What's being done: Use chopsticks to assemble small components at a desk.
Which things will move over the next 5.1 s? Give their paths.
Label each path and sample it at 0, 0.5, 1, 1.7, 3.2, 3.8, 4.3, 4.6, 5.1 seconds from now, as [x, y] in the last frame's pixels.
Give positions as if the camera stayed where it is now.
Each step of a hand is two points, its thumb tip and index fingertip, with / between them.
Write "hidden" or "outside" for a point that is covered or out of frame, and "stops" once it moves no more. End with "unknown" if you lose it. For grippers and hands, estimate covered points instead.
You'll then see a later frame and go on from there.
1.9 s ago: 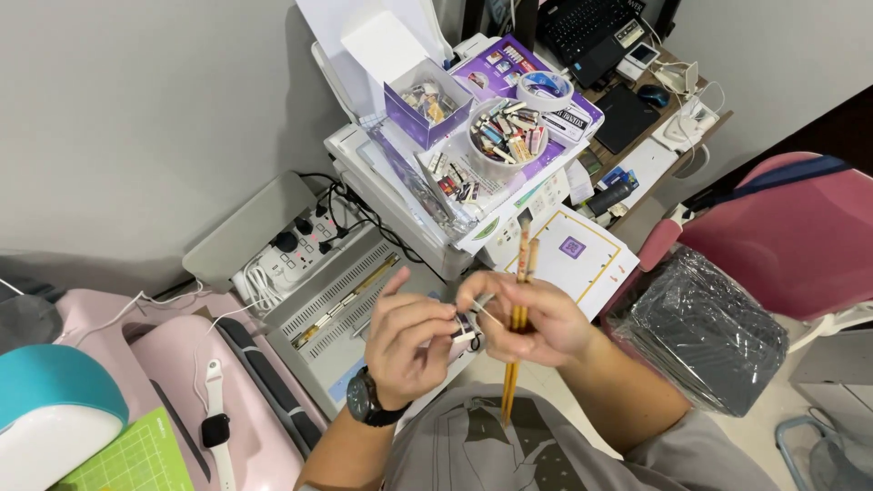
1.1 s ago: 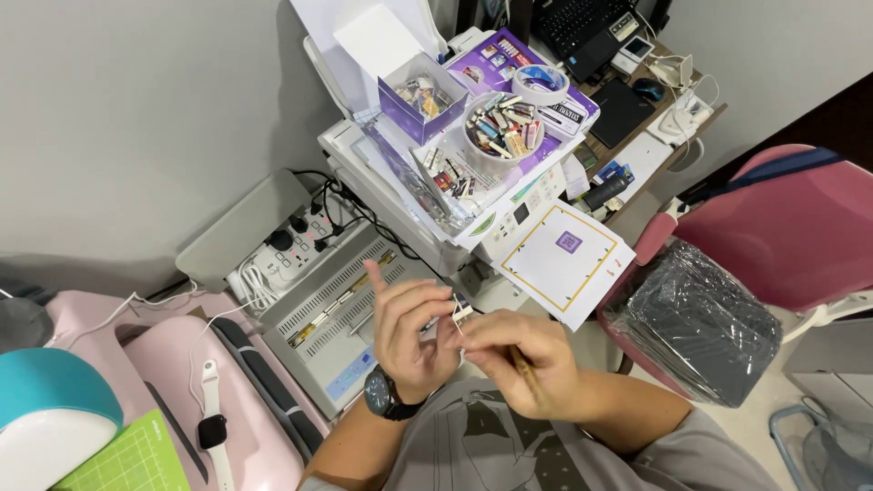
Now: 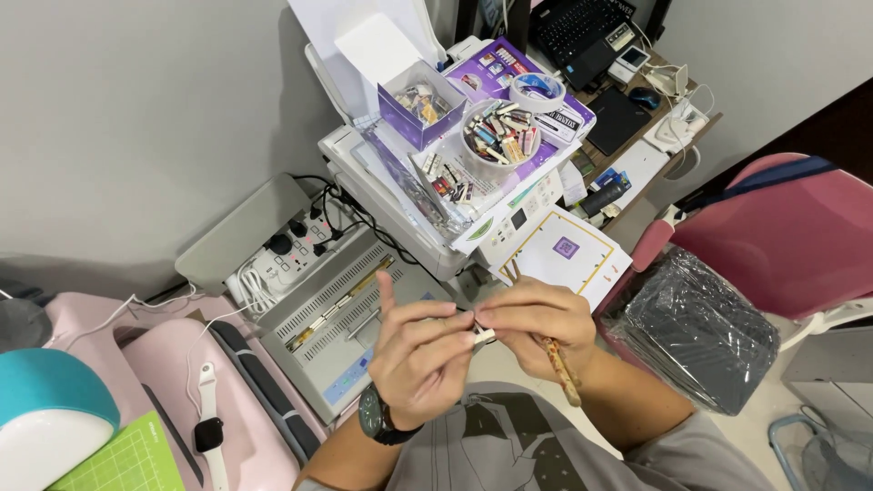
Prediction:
pair of patterned wooden chopsticks: [548, 341] [550, 350] [545, 347] [568, 347] [576, 299] [593, 313] [614, 341] [608, 327] [607, 328]
miniature dark-covered book with white band: [482, 333] [480, 340] [477, 343] [496, 358] [516, 286] [541, 343] [551, 357] [550, 356] [547, 363]
left hand: [471, 334]/[473, 337] [471, 348]/[477, 351] [464, 341]/[479, 355] [477, 367]/[478, 358] [515, 287]/[508, 278] [546, 349]/[537, 335] [548, 357]/[545, 347] [547, 358]/[544, 347] [544, 366]/[538, 357]
right hand: [489, 321]/[481, 317] [504, 328]/[487, 333] [508, 332]/[484, 334] [507, 358]/[505, 350] [518, 299]/[518, 273] [556, 333]/[540, 328] [571, 345]/[557, 344] [567, 347]/[551, 346] [565, 349]/[546, 352]

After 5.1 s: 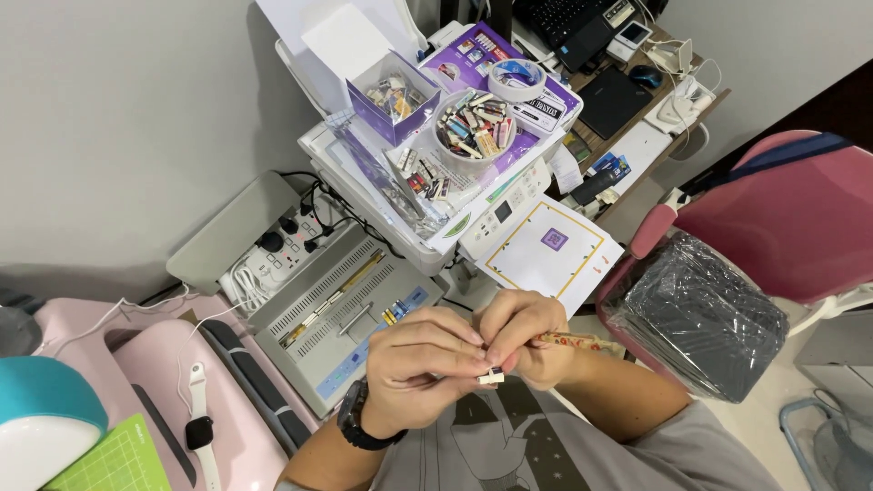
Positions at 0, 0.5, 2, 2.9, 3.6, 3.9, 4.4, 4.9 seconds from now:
pair of patterned wooden chopsticks: [552, 338] [555, 344] [554, 354] [551, 333] [549, 343] [540, 345] stops
miniature dark-covered book with white band: [491, 375] [493, 372] [480, 344] [478, 319] [473, 328] [472, 337] [460, 348] [467, 353]
left hand: [491, 377]/[483, 369] [493, 371]/[486, 365] [490, 368]/[473, 345] [473, 326]/[461, 312] [467, 333]/[464, 323] [465, 343]/[462, 335] [458, 353]/[452, 342] [465, 359]/[460, 347]
right hand: [508, 361]/[492, 363] [509, 360]/[496, 361] [503, 348]/[495, 337] [500, 325]/[491, 314] [485, 331]/[484, 321] [485, 337]/[478, 327] [475, 350]/[474, 340] [486, 352]/[476, 342]

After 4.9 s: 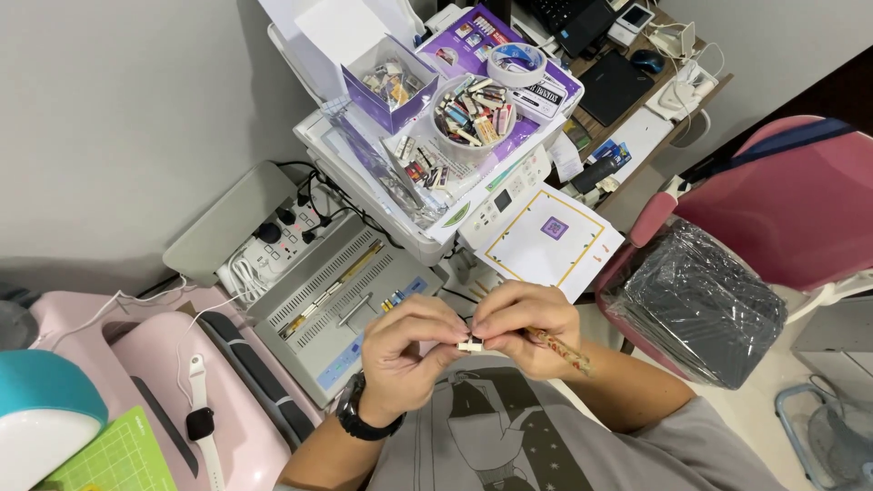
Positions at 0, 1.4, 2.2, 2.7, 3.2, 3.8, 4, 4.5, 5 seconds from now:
pair of patterned wooden chopsticks: [542, 338] [552, 346] [541, 340] [550, 341] [572, 310] [513, 305] [517, 297] [560, 330] [554, 336]
miniature dark-covered book with white band: [469, 344] [504, 352] [498, 348] [502, 351] [502, 320] [474, 295] [475, 303] [489, 324] [494, 332]
left hand: [467, 350]/[462, 338] [498, 356]/[495, 345] [493, 350]/[486, 338] [495, 353]/[489, 343] [499, 366]/[480, 327] [465, 298]/[467, 290] [467, 301]/[467, 298] [480, 321]/[480, 323] [489, 332]/[485, 325]
right hand: [488, 342]/[478, 332] [529, 356]/[520, 353] [516, 358]/[512, 348] [526, 358]/[513, 344] [509, 318]/[503, 308] [489, 289]/[479, 274] [489, 291]/[477, 284] [493, 328]/[501, 323] [508, 334]/[508, 329]

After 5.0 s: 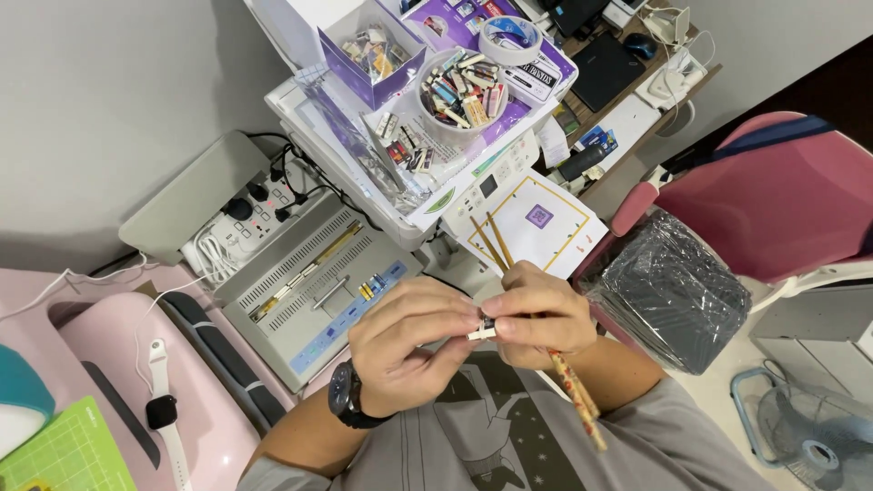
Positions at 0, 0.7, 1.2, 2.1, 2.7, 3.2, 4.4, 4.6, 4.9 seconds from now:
pair of patterned wooden chopsticks: [543, 334] [557, 339] [561, 342] [576, 335] [568, 353] [497, 339] [386, 307] [354, 317] [321, 310]
miniature dark-covered book with white band: [482, 329] [500, 345] [517, 354] [509, 370] [497, 380] [435, 332] [364, 298] [336, 311] hidden
left hand: [478, 331]/[473, 323] [495, 352]/[490, 337] [514, 359]/[509, 354] [502, 371]/[502, 363] [495, 384]/[490, 376] [434, 338]/[430, 329] [382, 317]/[381, 312] [357, 325]/[361, 319] [324, 323]/[327, 320]
right hand: [495, 330]/[496, 326] [524, 345]/[520, 347] [533, 360]/[530, 348] [531, 361]/[515, 359] [513, 373]/[504, 368] [447, 336]/[436, 316] [354, 316]/[357, 315] [325, 340]/[325, 326] [296, 326]/[299, 320]

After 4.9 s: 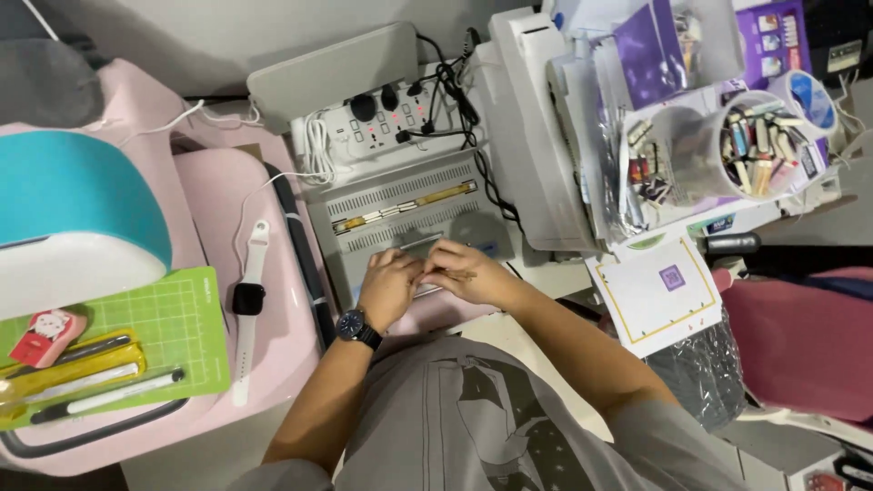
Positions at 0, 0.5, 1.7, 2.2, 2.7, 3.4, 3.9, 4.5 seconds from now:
pair of patterned wooden chopsticks: [456, 276] [432, 286] [422, 202] stops
left hand: [425, 275]/[425, 273] [408, 279]/[406, 270] [423, 263]/[425, 234] stops
right hand: [423, 278]/[428, 273] [398, 288]/[403, 282] [401, 209]/[404, 208] stops

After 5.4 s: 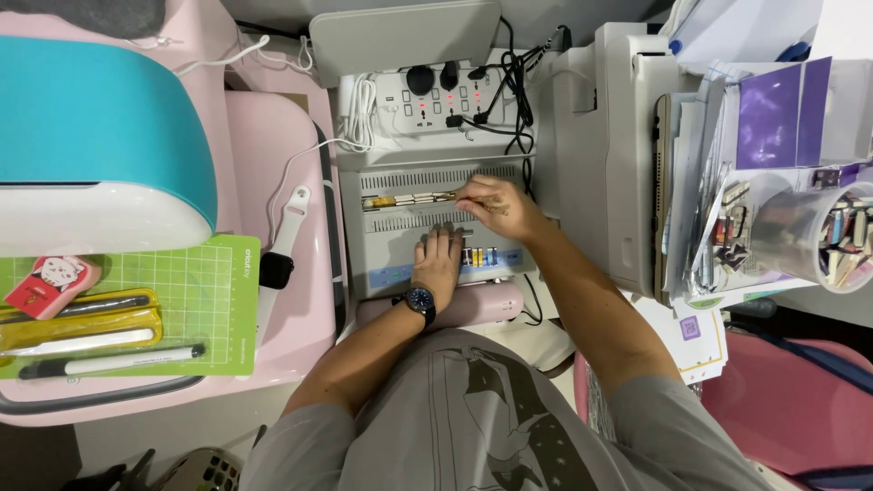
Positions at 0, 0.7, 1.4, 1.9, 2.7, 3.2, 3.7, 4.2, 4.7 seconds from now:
pair of patterned wooden chopsticks: [480, 202] [478, 198] [481, 198] [486, 195] [512, 208] [537, 255] [565, 298] [652, 402] [652, 464]
miniature dark-covered book with white band: [442, 196] [440, 196] [442, 196] [444, 195] [451, 210] [458, 241] [463, 263] [482, 311] [634, 442]
left hand: [454, 257]/[458, 234] [452, 257]/[458, 234] [453, 258]/[459, 235] [453, 257]/[460, 232] [461, 274]/[459, 259] [450, 259]/[437, 224] [459, 269]/[457, 267] [471, 317]/[474, 316] [644, 456]/[648, 455]
right hand: [455, 203]/[454, 203] [454, 195]/[462, 198] [461, 188]/[470, 199] [466, 184]/[475, 194] [503, 192]/[501, 208] [540, 234]/[529, 245] [574, 281]/[553, 285] [655, 383]/[614, 375] [633, 433]/[634, 430]

